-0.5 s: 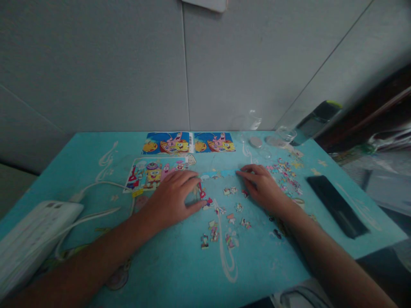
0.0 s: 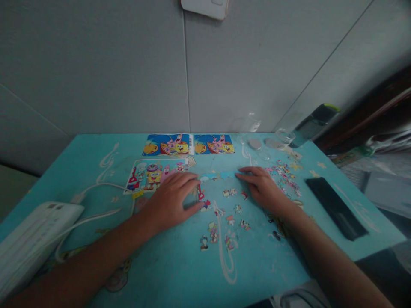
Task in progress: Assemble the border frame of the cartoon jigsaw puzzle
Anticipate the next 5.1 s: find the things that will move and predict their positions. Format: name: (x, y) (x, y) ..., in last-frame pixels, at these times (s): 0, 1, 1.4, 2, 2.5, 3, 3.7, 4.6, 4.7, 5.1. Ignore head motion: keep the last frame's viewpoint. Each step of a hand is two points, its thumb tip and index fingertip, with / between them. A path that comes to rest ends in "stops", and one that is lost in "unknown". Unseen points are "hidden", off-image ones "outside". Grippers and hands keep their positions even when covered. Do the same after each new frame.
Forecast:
red and white puzzle piece: (245, 195) (245, 196) (246, 199) (248, 202) stops
white multicolored puzzle piece: (247, 226) (247, 226) (247, 226) (247, 226) (247, 226) (243, 224) (236, 224) (242, 185) stops
right hand: (250, 182)/(234, 175) (250, 199)/(244, 196) (250, 203)/(245, 198) (251, 206)/(248, 202) (246, 215)/(243, 210) (247, 232)/(242, 226) (240, 228)/(238, 228) (247, 186)/(239, 181) stops

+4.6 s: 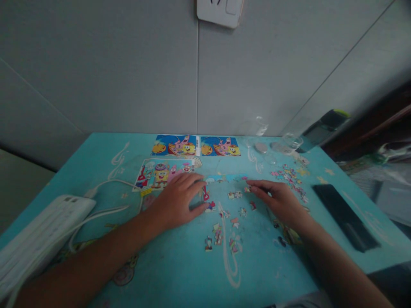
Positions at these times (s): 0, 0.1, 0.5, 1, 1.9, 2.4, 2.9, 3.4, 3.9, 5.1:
white multicolored puzzle piece: (247, 188) (247, 188) (247, 187) (247, 218) hidden hidden hidden hidden hidden hidden
right hand: (252, 189)/(245, 184) (253, 189)/(245, 182) (252, 190)/(246, 183) (251, 224)/(243, 221) (230, 232)/(225, 234) (230, 224)/(222, 221) (221, 234)/(217, 231) (226, 234)/(216, 234) (223, 249)/(224, 246) (229, 237)/(223, 234)

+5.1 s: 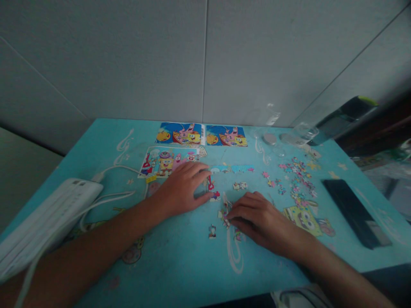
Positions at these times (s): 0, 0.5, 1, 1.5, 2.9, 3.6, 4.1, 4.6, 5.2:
pink patterned puzzle piece: (227, 222) (228, 222) (233, 215) (254, 174) (256, 170) (253, 172) stops
right hand: (233, 226)/(227, 223) (234, 227)/(227, 227) (239, 220)/(230, 216) (259, 178)/(251, 173) (262, 170)/(257, 171) (256, 175)/(254, 174) (258, 179)/(252, 175) (258, 179)/(253, 176) (265, 172)/(255, 165)

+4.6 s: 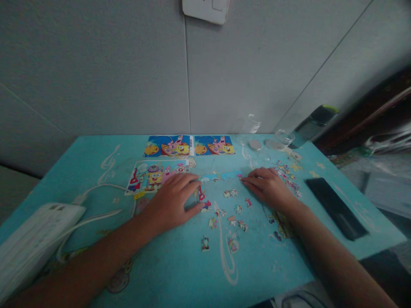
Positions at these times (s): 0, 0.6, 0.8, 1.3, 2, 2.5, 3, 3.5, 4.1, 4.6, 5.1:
white and pink puzzle piece: (220, 213) (220, 213) (220, 213) (220, 213) (220, 213) (220, 214) (226, 202) (243, 183) (240, 191) (249, 181) (225, 209)
right hand: (247, 185)/(242, 182) (253, 177)/(243, 171) (251, 181)/(238, 175) (249, 182)/(238, 179) (247, 187)/(237, 183) (225, 218)/(222, 216) (232, 205)/(226, 205) (248, 187)/(241, 186) (245, 195)/(238, 194) (252, 184)/(248, 184) (232, 217)/(225, 216)

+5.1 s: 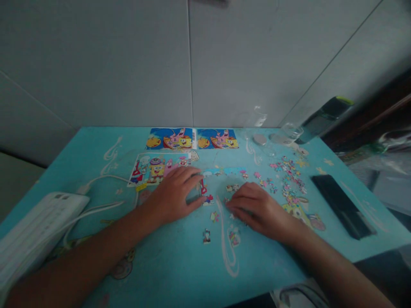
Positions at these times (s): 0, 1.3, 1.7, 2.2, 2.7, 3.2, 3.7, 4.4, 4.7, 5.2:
cream patterned puzzle piece: (236, 187) (234, 199) hidden hidden hidden (252, 175) (248, 179) stops
right hand: (234, 211)/(227, 210) (239, 203)/(232, 203) (242, 192)/(230, 188) (233, 207)/(223, 203) (230, 208)/(229, 203) (255, 179)/(250, 173) (250, 182)/(247, 178) (250, 184)/(245, 180) (248, 184)/(247, 186) (254, 176)/(244, 170)

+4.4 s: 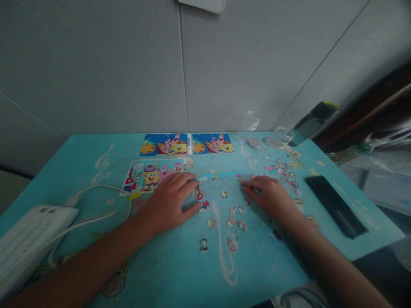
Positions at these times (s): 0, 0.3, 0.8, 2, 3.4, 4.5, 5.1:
dark green and white puzzle piece: (204, 245) (204, 245) (204, 245) (204, 245) (204, 245) (202, 245) (259, 219)
right hand: (246, 188)/(241, 184) (244, 188)/(243, 190) (249, 179)/(240, 174) (256, 178)/(250, 177) (228, 227)/(218, 223) (200, 254)/(201, 244) (263, 214)/(262, 218)

